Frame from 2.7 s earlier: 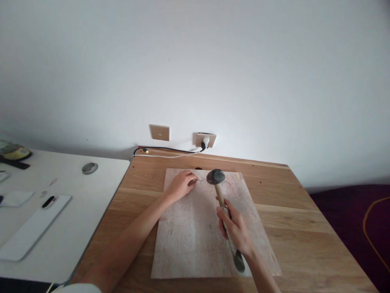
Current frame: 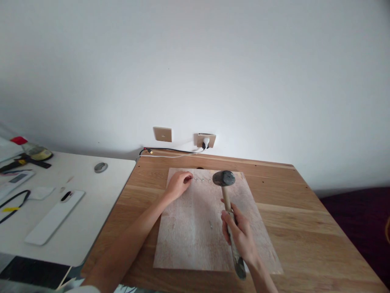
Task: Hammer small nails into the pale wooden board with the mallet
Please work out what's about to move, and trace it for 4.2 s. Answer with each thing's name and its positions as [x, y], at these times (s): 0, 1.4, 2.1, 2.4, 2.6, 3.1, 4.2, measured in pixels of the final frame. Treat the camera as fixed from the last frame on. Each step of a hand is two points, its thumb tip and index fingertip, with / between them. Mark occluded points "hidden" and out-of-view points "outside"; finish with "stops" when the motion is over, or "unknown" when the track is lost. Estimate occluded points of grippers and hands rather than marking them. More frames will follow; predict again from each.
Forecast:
wooden-handled mallet with dark head: [227, 204] [205, 195] [222, 197] [220, 198] [219, 198] [218, 200] [211, 200]
left hand: [189, 180]/[193, 180] [189, 181]/[194, 172] [210, 225]/[211, 237] [186, 195]/[194, 202] [187, 197]/[192, 204] [187, 179]/[189, 180] [185, 180]/[188, 181]
right hand: [223, 209]/[220, 203] [202, 200]/[201, 199] [216, 200]/[215, 195] [215, 200]/[212, 195] [213, 200]/[211, 195] [213, 201]/[211, 197] [205, 201]/[204, 197]

